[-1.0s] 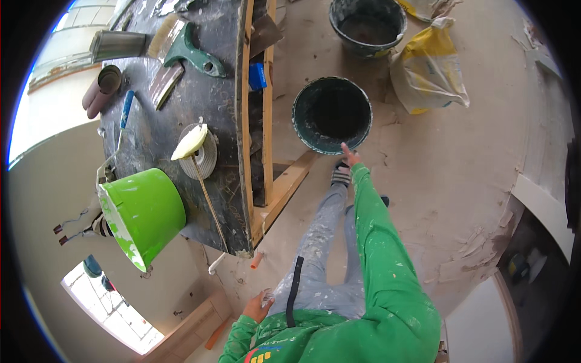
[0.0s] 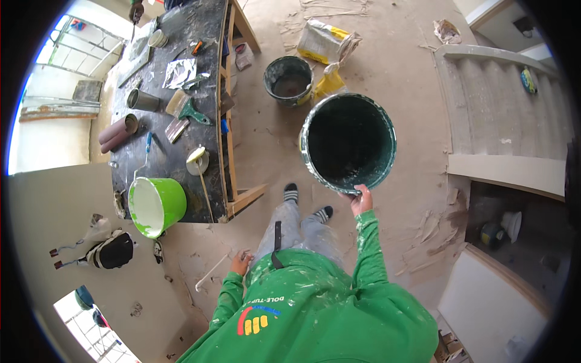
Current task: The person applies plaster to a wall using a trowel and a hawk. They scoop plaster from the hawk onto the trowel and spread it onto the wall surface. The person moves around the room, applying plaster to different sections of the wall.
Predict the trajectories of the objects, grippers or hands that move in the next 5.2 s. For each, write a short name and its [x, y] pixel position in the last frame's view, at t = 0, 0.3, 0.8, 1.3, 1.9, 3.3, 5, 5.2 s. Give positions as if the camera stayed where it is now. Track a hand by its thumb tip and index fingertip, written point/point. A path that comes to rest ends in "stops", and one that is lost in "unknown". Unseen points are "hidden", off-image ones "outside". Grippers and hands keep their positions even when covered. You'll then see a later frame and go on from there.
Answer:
dark green plaster-stained bucket: [349, 144] [351, 125] [359, 24] [316, 32] [317, 35] [464, 191] [491, 241] [514, 236]
left hand: [250, 253]/[249, 249] [254, 232]/[254, 229] [269, 208]/[270, 206] [325, 235]/[323, 234] [314, 224]/[315, 224] [286, 188]/[288, 184] [504, 217]/[500, 204] [517, 229]/[511, 216]
right hand: [355, 185]/[351, 180] [367, 170]/[364, 165] [393, 34]/[393, 39] [310, 27]/[324, 21] [296, 51]/[307, 38] [454, 229]/[454, 224] [483, 250]/[480, 249] [507, 244]/[504, 241]

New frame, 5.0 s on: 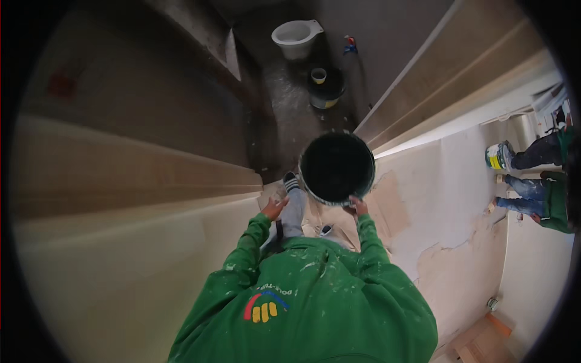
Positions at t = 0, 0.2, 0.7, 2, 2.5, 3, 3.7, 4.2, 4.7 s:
dark green plaster-stained bucket: [337, 169] [312, 103] [295, 51] [300, 51] [311, 52] [327, 59] [327, 60] [327, 63] [329, 64]
blue-rimmed bucket with small cup: [325, 88] [325, 88] [325, 88] [335, 102] [351, 122] [352, 108] stops
blue plastic tap: [350, 49] [350, 49] [350, 49] [350, 49] [350, 49] [350, 49] [365, 56] [366, 60] [363, 64]
left hand: [286, 198]/[273, 194] [297, 141]/[284, 146] [272, 100]/[273, 101] [260, 86]/[263, 88] [278, 83]/[280, 85] [305, 87]/[307, 88] [314, 91]/[312, 88] [322, 99]/[314, 101] [289, 145]/[288, 143]
right hand: [352, 197]/[352, 195] [334, 146]/[331, 146] [327, 110]/[329, 114] [345, 116]/[348, 123] [362, 136]/[364, 143] [368, 92]/[374, 91] [351, 42]/[365, 42] [365, 49]/[363, 37] [310, 120]/[317, 117]

